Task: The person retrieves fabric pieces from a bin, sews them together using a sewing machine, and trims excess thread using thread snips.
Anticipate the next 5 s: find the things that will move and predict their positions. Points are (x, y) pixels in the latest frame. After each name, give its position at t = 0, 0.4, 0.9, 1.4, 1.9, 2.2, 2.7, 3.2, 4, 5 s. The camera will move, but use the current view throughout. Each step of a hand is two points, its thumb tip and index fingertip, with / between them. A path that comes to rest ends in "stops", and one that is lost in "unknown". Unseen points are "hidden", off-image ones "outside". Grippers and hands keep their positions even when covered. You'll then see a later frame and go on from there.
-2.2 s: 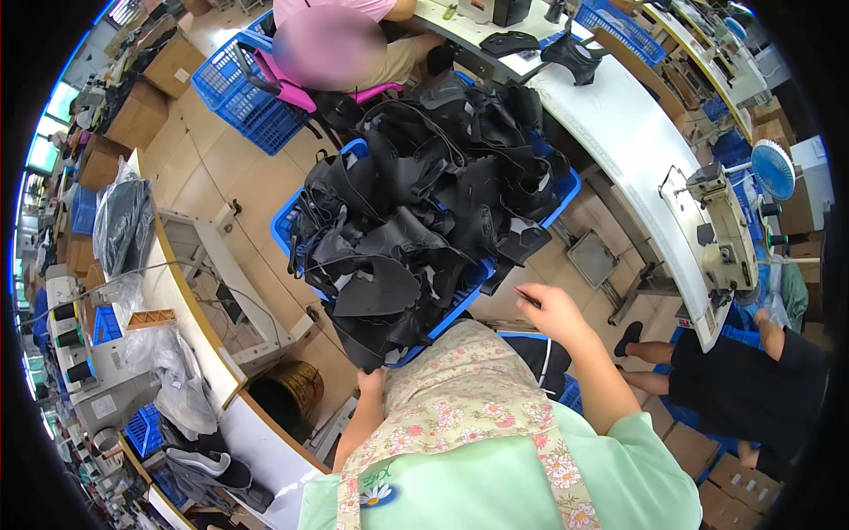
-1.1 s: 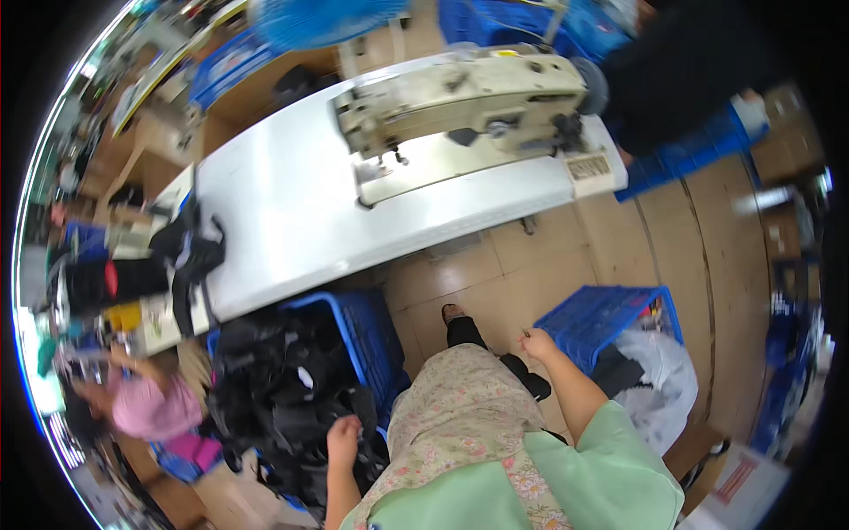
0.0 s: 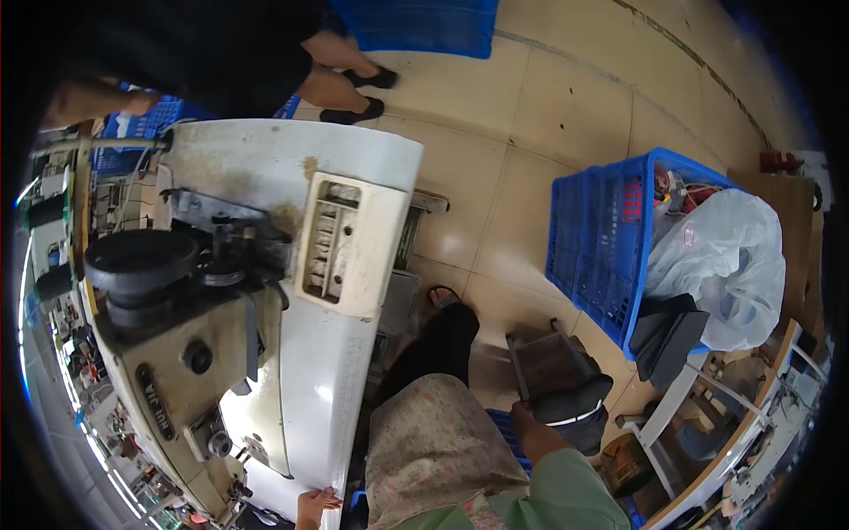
black leather shoe upper: outside outside outside outside outside outside outside outside outside (426, 529)
flat black fabric piece: (674, 344) (674, 344) (674, 344) (674, 344) (642, 316) (605, 293) (579, 323) (608, 326) (359, 515) (423, 496)
blue crate with white plastic bag: (653, 252) (653, 252) (653, 252) (659, 255) (652, 261) (635, 265) (608, 344) stops
wooden stool with black cushion: (560, 384) (546, 376) (529, 381) (529, 381) (529, 381) (529, 381) (529, 381) (529, 381) hidden hidden
left hand: (328, 487)/(333, 498) (331, 488)/(332, 499) (333, 486)/(336, 489) (320, 491)/(336, 496) (316, 490)/(326, 481) (317, 489)/(328, 483) (308, 485)/(327, 489) (326, 487)/(342, 486) (356, 498)/(339, 482) outside
right hand: (521, 419)/(522, 414) (500, 394)/(501, 388) (521, 340)/(521, 332) (636, 267)/(647, 253) (582, 213)/(586, 209) (532, 190)/(533, 186) (580, 286)/(622, 249) (633, 268)/(651, 255) (377, 483)/(370, 467) (382, 477)/(377, 473)

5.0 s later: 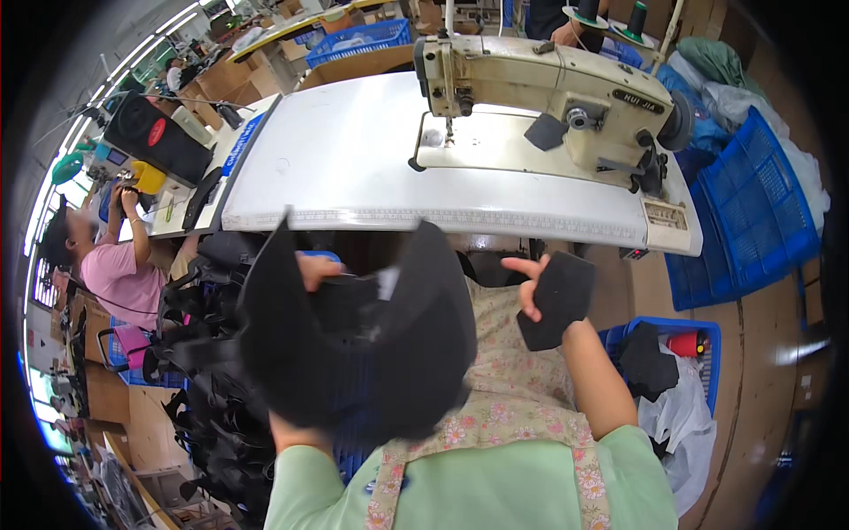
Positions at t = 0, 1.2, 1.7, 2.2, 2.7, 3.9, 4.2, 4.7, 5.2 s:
black leather shoe upper: (358, 338) (414, 214) (440, 204) (442, 207) (442, 205) (443, 211) (442, 211) (443, 205) (439, 201)
flat black fabric piece: (557, 301) (462, 267) (521, 190) (536, 194) (540, 198) (522, 171) (521, 171) (521, 169) (515, 162)
blue-handled thread snips: hidden hidden hidden (559, 168) (578, 169) stops
left hand: (287, 271)/(293, 261) (437, 217)/(459, 187) (431, 196)/(451, 182) (429, 204)/(451, 173) (432, 198)/(458, 182) (439, 206)/(457, 192) (435, 206)/(460, 184) (440, 201)/(465, 178) (444, 196)/(465, 172)
right hand: (545, 262)/(507, 263) (460, 213)/(465, 225) (517, 155)/(537, 165) (557, 178)/(562, 161) (536, 207)/(534, 181) (490, 187)/(480, 172) (490, 189)/(479, 175) (488, 188)/(478, 176) (484, 181)/(474, 170)

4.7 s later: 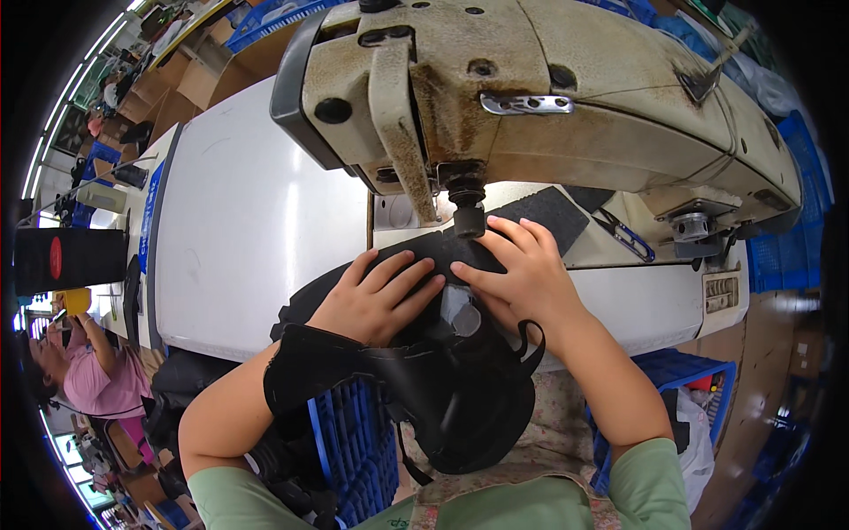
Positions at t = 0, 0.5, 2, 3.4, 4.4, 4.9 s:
black leather shoe upper: (411, 360) (404, 345) (401, 321) (403, 311) (396, 329) (400, 313)
flat black fabric piece: (528, 225) (517, 212) (522, 201) (524, 196) (516, 206) (514, 195)
left hand: (404, 316)/(439, 277) (409, 305)/(437, 261) (396, 286)/(432, 234) (395, 278)/(430, 231) (393, 280)/(429, 238) (390, 263)/(409, 217)
right hand: (478, 286)/(461, 269) (471, 271)/(452, 256) (468, 250)/(451, 234) (467, 249)/(448, 231) (442, 314)/(459, 287) (444, 286)/(461, 269)

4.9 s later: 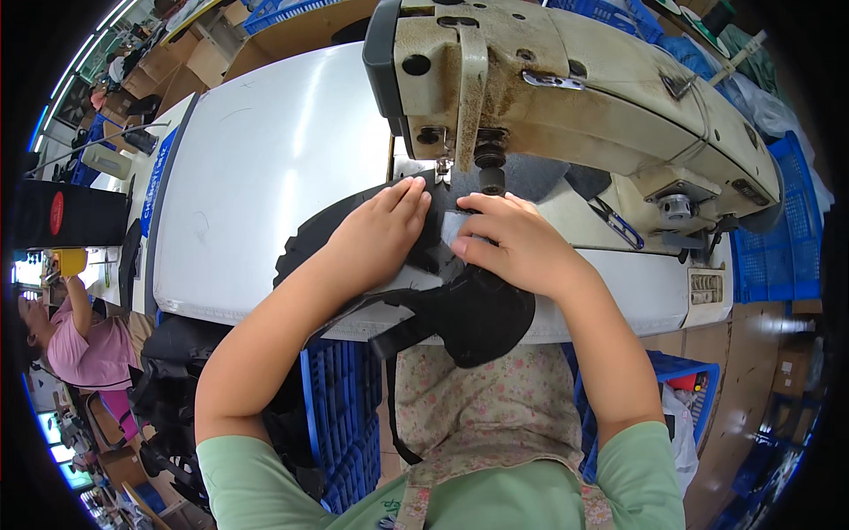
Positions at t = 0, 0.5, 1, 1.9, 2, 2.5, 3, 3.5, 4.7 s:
black leather shoe upper: (409, 281) (416, 260) (422, 247) (414, 207) (407, 207) (399, 220) (396, 220) (384, 228) (387, 214)
flat black fabric piece: (520, 180) (521, 170) (522, 164) (504, 233) (497, 202) (488, 209) (483, 223) (476, 232) (476, 228)
left hand: (401, 235)/(423, 193) (402, 208)/(429, 166) (372, 194)/(392, 161) (442, 249)/(429, 241) (449, 254)/(431, 227) (460, 269)/(402, 207) (420, 261)/(410, 218) (426, 263)/(425, 238) (431, 258)/(433, 218)
right hand: (455, 253)/(469, 242) (456, 213)/(466, 212) (454, 198)/(462, 204) (477, 216)/(449, 203) (473, 213)/(446, 205) (459, 244)/(450, 235) (462, 232)/(457, 220) (466, 235)/(463, 205) (469, 227)/(464, 199)

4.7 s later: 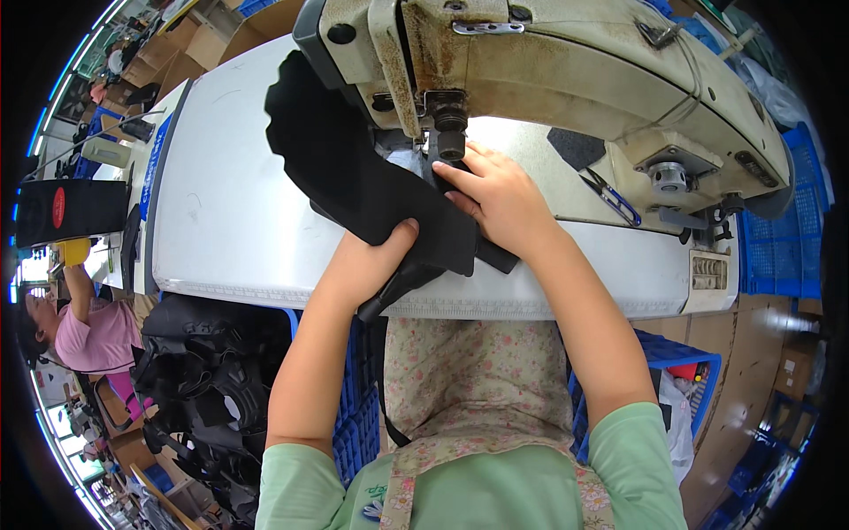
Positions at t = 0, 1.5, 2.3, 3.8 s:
black leather shoe upper: (365, 185) (344, 182) (346, 154) (341, 144)
flat black fabric piece: (458, 199) (453, 194) (454, 170) (452, 155)
left hand: (407, 229)/(413, 189) (414, 269)/(426, 212) (401, 224)/(418, 184) (390, 216)/(418, 179)
right hand: (451, 198)/(445, 169) (456, 199)/(446, 172) (454, 176)/(443, 150) (484, 213)/(452, 175)

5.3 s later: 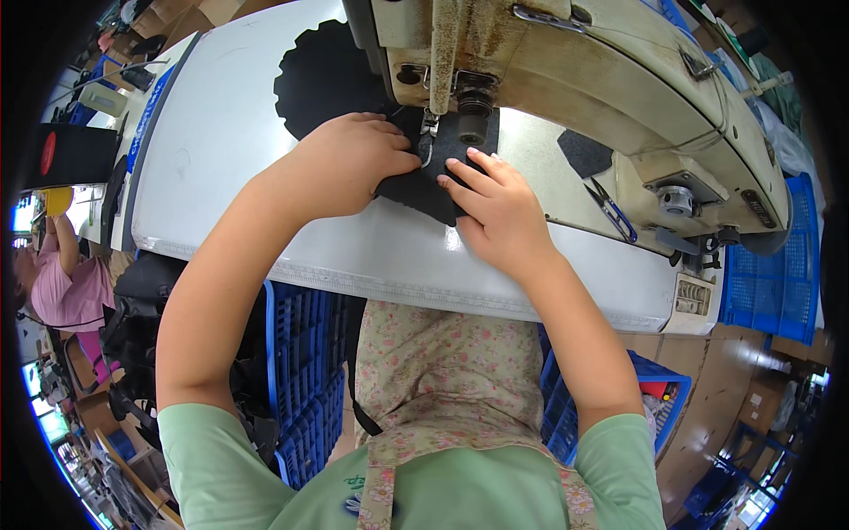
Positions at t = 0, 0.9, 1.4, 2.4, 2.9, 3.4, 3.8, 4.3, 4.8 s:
flat black fabric piece: (464, 143) (461, 137) (459, 137) (457, 138) (456, 139) (458, 141) (457, 146) (453, 152) (449, 155)
left hand: (358, 173)/(411, 160) (363, 168)/(410, 148) (348, 165)/(405, 141) (359, 174)/(409, 143) (364, 173)/(409, 142) (375, 196)/(416, 151) (365, 194)/(409, 164) (363, 197)/(408, 166) (371, 201)/(408, 169)
right hand: (464, 211)/(447, 183) (463, 201)/(445, 170) (463, 190)/(446, 164) (446, 187)/(433, 163) (453, 186)/(435, 159) (468, 180)/(439, 156) (465, 182)/(436, 167) (463, 186)/(435, 165) (452, 184)/(432, 162)

